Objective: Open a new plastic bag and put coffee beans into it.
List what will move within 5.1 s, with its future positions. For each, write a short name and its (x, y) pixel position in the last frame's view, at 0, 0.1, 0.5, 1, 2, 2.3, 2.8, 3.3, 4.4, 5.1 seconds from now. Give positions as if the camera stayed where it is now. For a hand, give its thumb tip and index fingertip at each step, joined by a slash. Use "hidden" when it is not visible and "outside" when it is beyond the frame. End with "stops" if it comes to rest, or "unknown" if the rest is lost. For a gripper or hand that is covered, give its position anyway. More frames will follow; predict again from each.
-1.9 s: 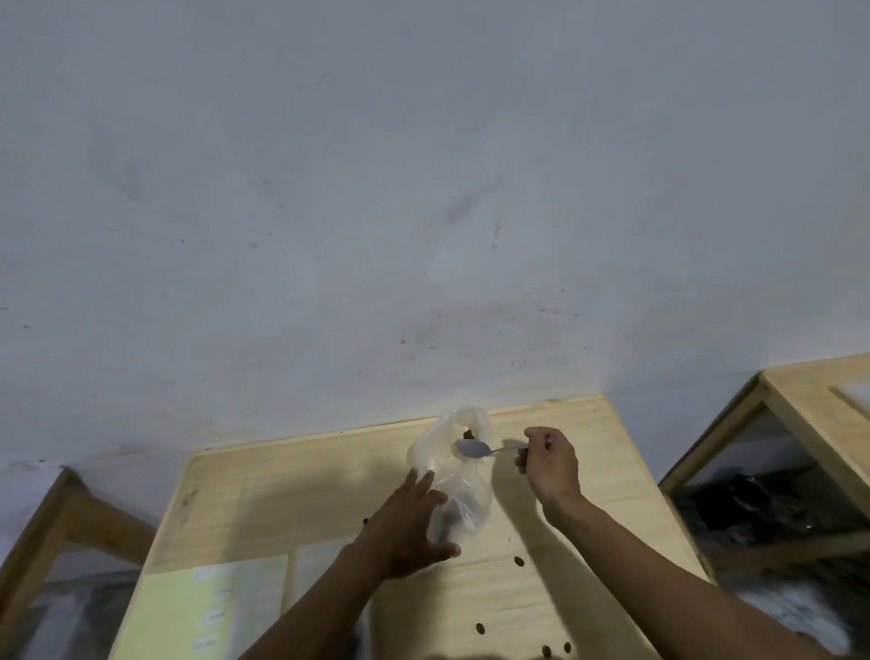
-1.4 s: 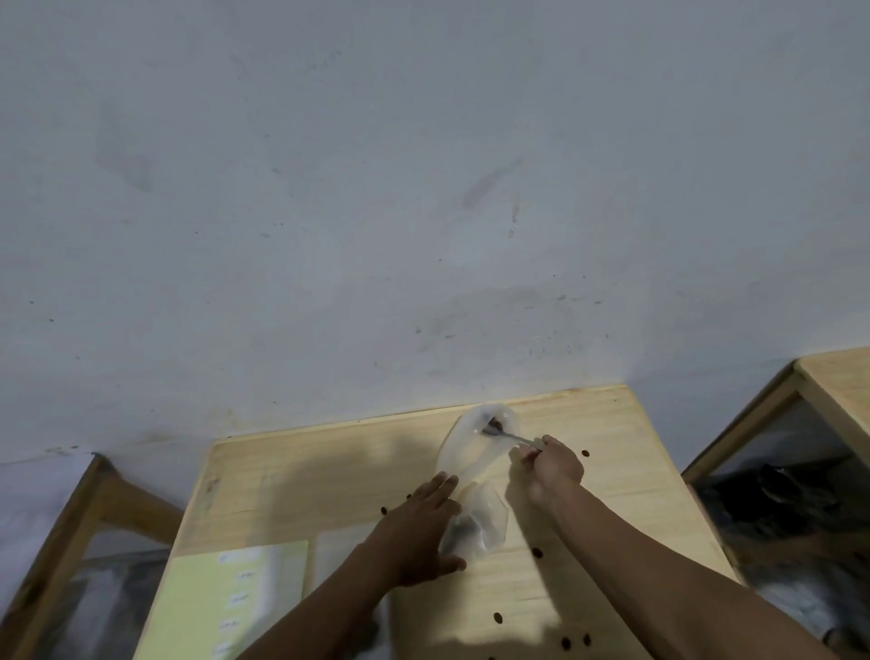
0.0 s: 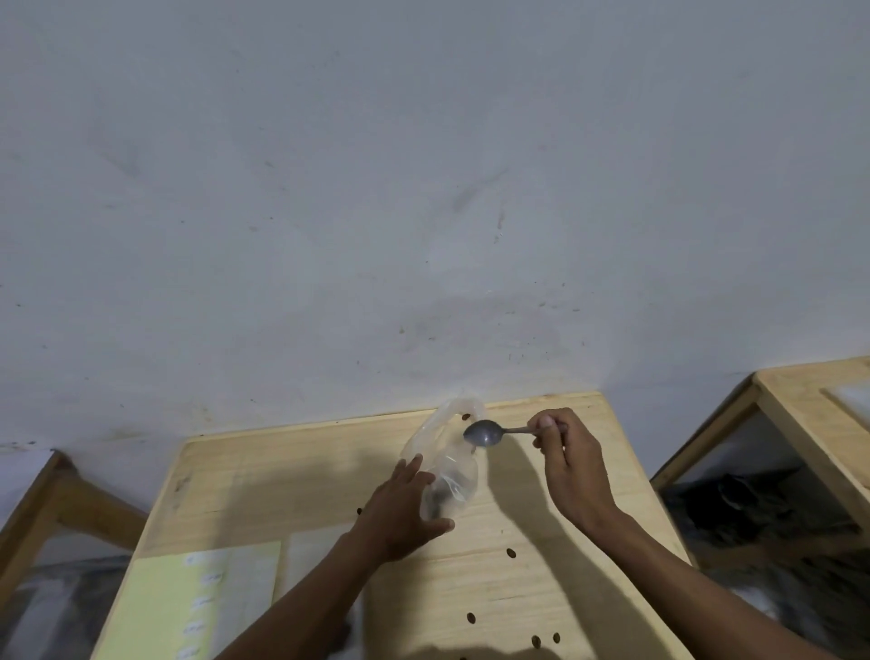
metal spoon: (511, 431) (512, 429) (491, 440) (486, 429) (492, 430) (496, 403) (512, 479) (512, 490) (519, 488) (519, 488)
clear zip bag of coffee beans: (447, 486) (448, 488) (453, 514) (448, 497) (445, 478) (437, 473) (427, 452) (443, 442) (464, 449) (447, 469)
left hand: (455, 520)/(435, 467) (454, 522)/(436, 468) (446, 542)/(440, 488) (445, 530)/(434, 477) (452, 505)/(431, 456) (445, 505)/(423, 456) (436, 487)/(407, 439) (454, 478)/(430, 434) (423, 442)/(429, 445) (432, 419)/(433, 432)
right hand: (548, 417)/(530, 428) (554, 416)/(534, 422) (517, 451)/(521, 447) (523, 438)/(510, 431) (509, 403)/(495, 411) (542, 369)/(529, 374) (552, 448)/(544, 458) (546, 459)/(558, 472) (493, 391)/(480, 405) (459, 428)/(463, 433)

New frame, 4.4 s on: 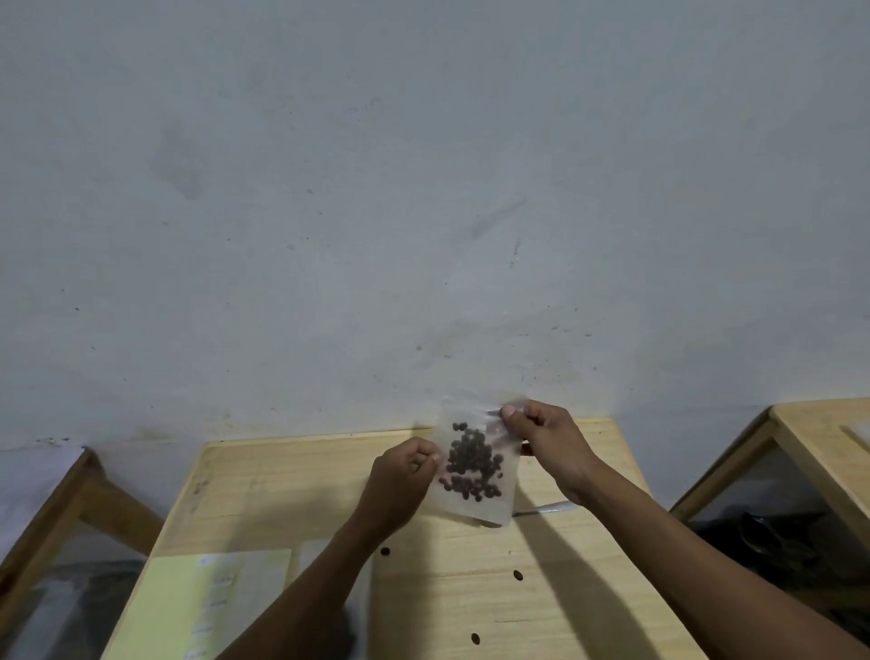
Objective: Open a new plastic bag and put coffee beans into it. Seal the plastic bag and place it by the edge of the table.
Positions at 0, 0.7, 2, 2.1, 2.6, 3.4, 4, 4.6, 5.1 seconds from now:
clear zip bag of coffee beans: (474, 464) (458, 484) outside outside outside outside outside outside (14, 565)
small white sticker label: hidden hidden hidden hidden hidden (66, 495) (75, 485) (71, 489) (189, 503)
left hand: (436, 456)/(441, 458) (445, 432)/(445, 445) (36, 563)/(58, 555) outside/(25, 575) outside (42, 491)/(61, 493) (58, 471)/(76, 471) (49, 489)/(55, 489) (159, 561)/(161, 515)
right hand: (505, 408)/(492, 422) (471, 442)/(475, 447) (237, 553)/(233, 559) (211, 595)/(211, 596) outside/(177, 659) (78, 488)/(71, 497) (66, 477)/(147, 411) (125, 517)/(116, 515) (230, 523)/(235, 499)

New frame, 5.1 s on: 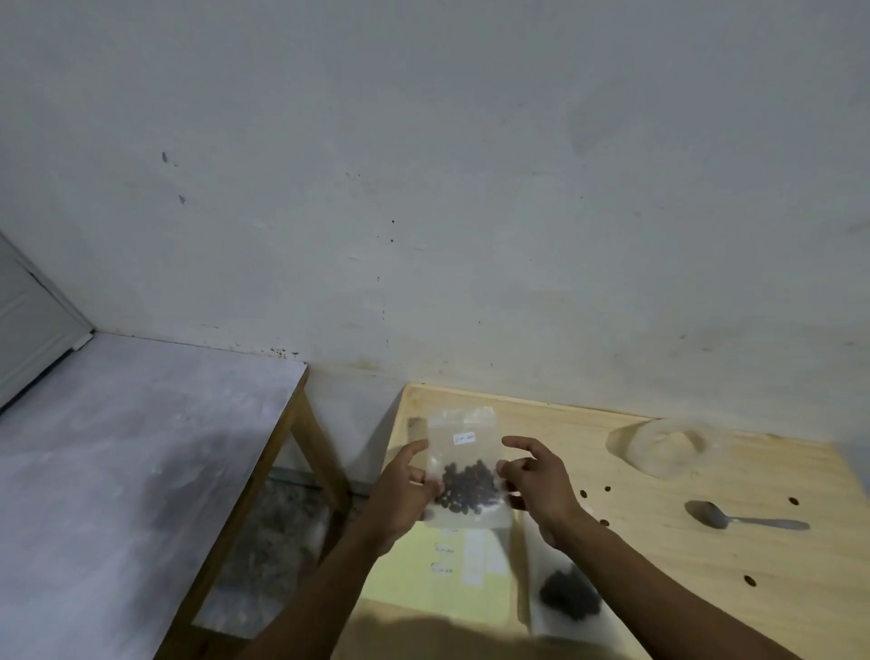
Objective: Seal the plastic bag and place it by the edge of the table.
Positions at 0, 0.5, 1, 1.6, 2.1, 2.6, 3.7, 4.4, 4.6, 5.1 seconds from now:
clear zip bag of coffee beans: (466, 468) (480, 432) (482, 394) (490, 413) stops
clear zip bag of coffee beans: (567, 578) (567, 578) (567, 578) (568, 567) (557, 559) (433, 486) (421, 482) (488, 432) stops
small white sticker label: (464, 438) (478, 432) (481, 410) stops
small white sticker label: hidden hidden hidden hidden hidden hidden (459, 444) (495, 390) (493, 388) (491, 400)
left hand: (440, 484)/(430, 443) (464, 481)/(443, 431) (465, 452)/(450, 428) (534, 522)/(525, 522) (529, 510)/(521, 505) (417, 459)/(404, 457) (403, 452)/(399, 444) (483, 390)/(495, 386) (493, 382)/(501, 388) (485, 389)/(495, 394)
right hand: (502, 466)/(501, 445) (501, 484)/(509, 443) (500, 457)/(506, 429) (601, 539)/(605, 526) (590, 516)/(601, 529) (485, 485)/(479, 487) (465, 441)/(456, 442) (496, 386)/(506, 384) (496, 381)/(532, 359) (507, 397)/(506, 407)

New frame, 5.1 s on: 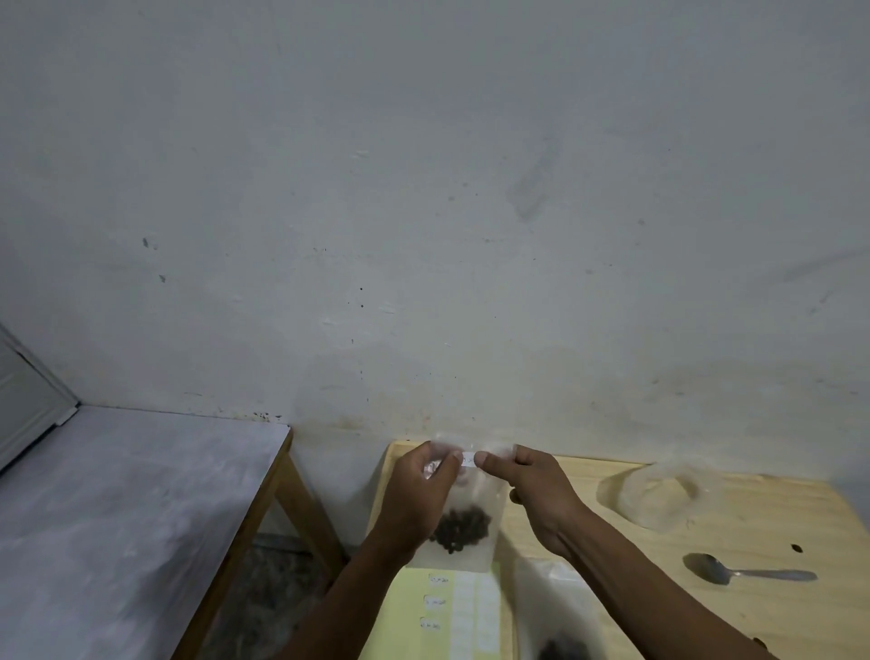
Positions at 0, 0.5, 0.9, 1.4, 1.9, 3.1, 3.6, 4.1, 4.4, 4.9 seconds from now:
clear zip bag of coffee beans: (459, 504) (465, 487) (479, 521) (469, 489) (466, 490) (466, 490) (466, 490) (466, 490) (466, 490) hidden
clear zip bag of coffee beans: (557, 619) (557, 619) (557, 619) (557, 619) (557, 619) (466, 577) (335, 564) (353, 554) (416, 518) (461, 494)
small white sticker label: (468, 459) (460, 450) (478, 493) (468, 466) (467, 466) (467, 466) (467, 466) (467, 466) hidden hidden
small white sticker label: hidden hidden hidden hidden hidden hidden hidden (430, 577) (455, 473) (464, 450)
left hand: (454, 450)/(466, 455) (446, 448)/(446, 461) (472, 542)/(458, 513) (461, 501)/(447, 485) (436, 501)/(427, 481) (443, 549)/(430, 537) (311, 548)/(298, 543) (321, 539)/(326, 529) (391, 497)/(399, 486) (438, 464)/(456, 451)
right hand: (478, 457)/(479, 467) (488, 505)/(485, 493) (503, 544)/(511, 514) (497, 515)/(498, 488) (519, 524)/(517, 496) (516, 538)/(505, 555) (434, 614)/(434, 626) (440, 573)/(443, 583) (454, 479)/(451, 474) (469, 446)/(469, 448)

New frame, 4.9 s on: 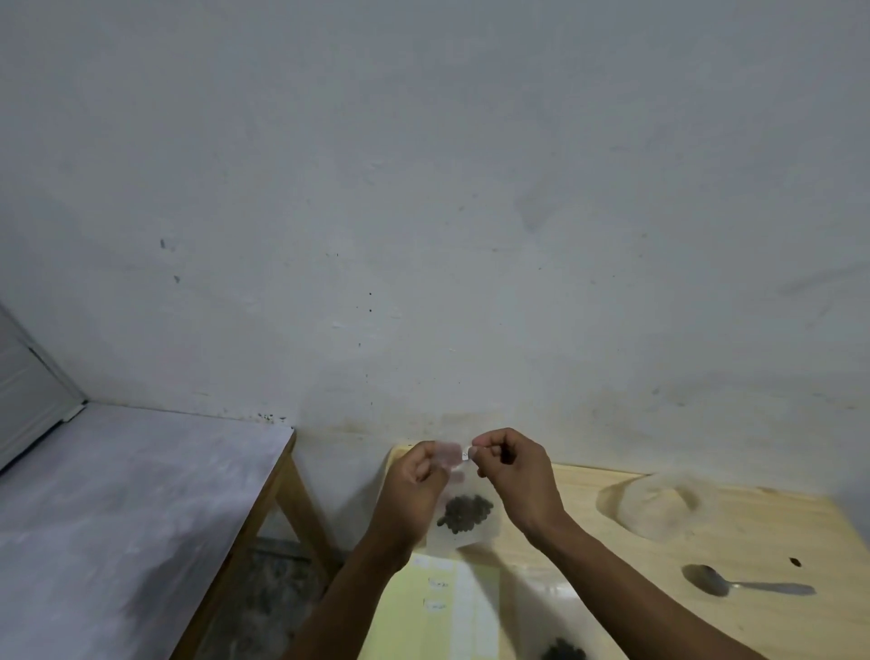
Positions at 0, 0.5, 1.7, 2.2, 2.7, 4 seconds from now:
clear zip bag of coffee beans: (465, 495) (460, 495) (477, 510) (469, 487) stops
clear zip bag of coffee beans: (557, 626) (557, 626) (557, 626) (557, 626) (557, 626) (414, 530)
small white sticker label: (468, 453) (460, 459) (477, 489) (471, 464) stops
left hand: (442, 467)/(460, 454) (453, 455)/(457, 455) (456, 529)/(446, 502) (448, 501)/(444, 479) (458, 526)/(468, 514) (389, 517)/(386, 488)
right hand: (473, 449)/(473, 451) (458, 456)/(478, 464) (501, 533)/(509, 510) (490, 520)/(489, 489) (572, 541)/(574, 521) (464, 539)/(463, 556)

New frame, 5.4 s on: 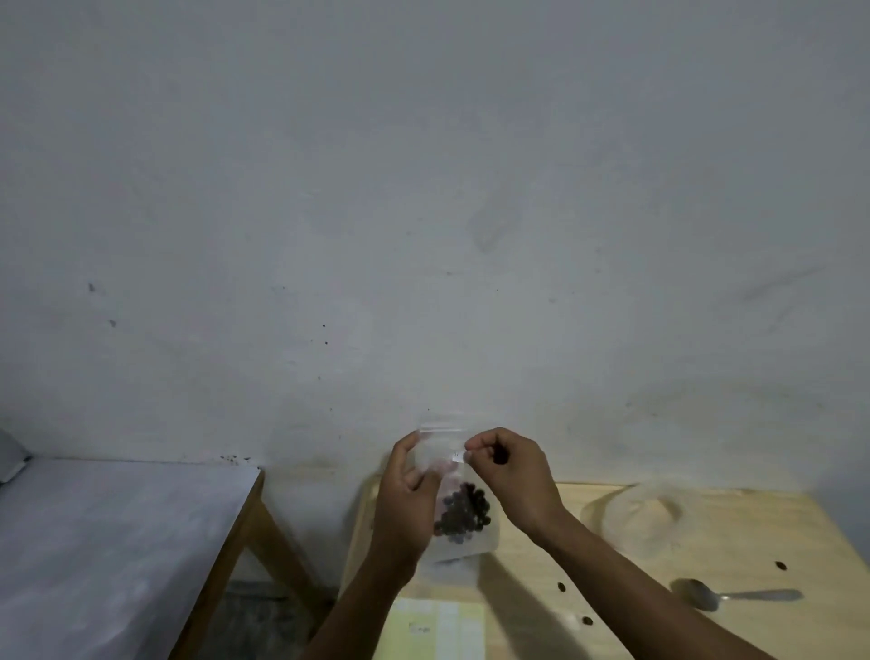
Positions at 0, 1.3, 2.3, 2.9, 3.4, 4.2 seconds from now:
clear zip bag of coffee beans: (458, 493) (462, 518) (461, 532) (448, 522) stops
clear zip bag of coffee beans: outside outside outside outside outside (521, 636)
small white sticker label: (459, 456) (462, 481) (463, 504) (449, 494) stops
left hand: (443, 463)/(429, 434) (453, 471)/(458, 488) (449, 554)/(431, 524) (439, 548)/(414, 510) (429, 557)/(432, 542) (489, 595)/(486, 575)
right hand: (470, 454)/(466, 452) (466, 476)/(479, 496) (483, 554)/(491, 523) (470, 568)/(481, 507) (547, 590)/(544, 562) (550, 621)/(562, 628)

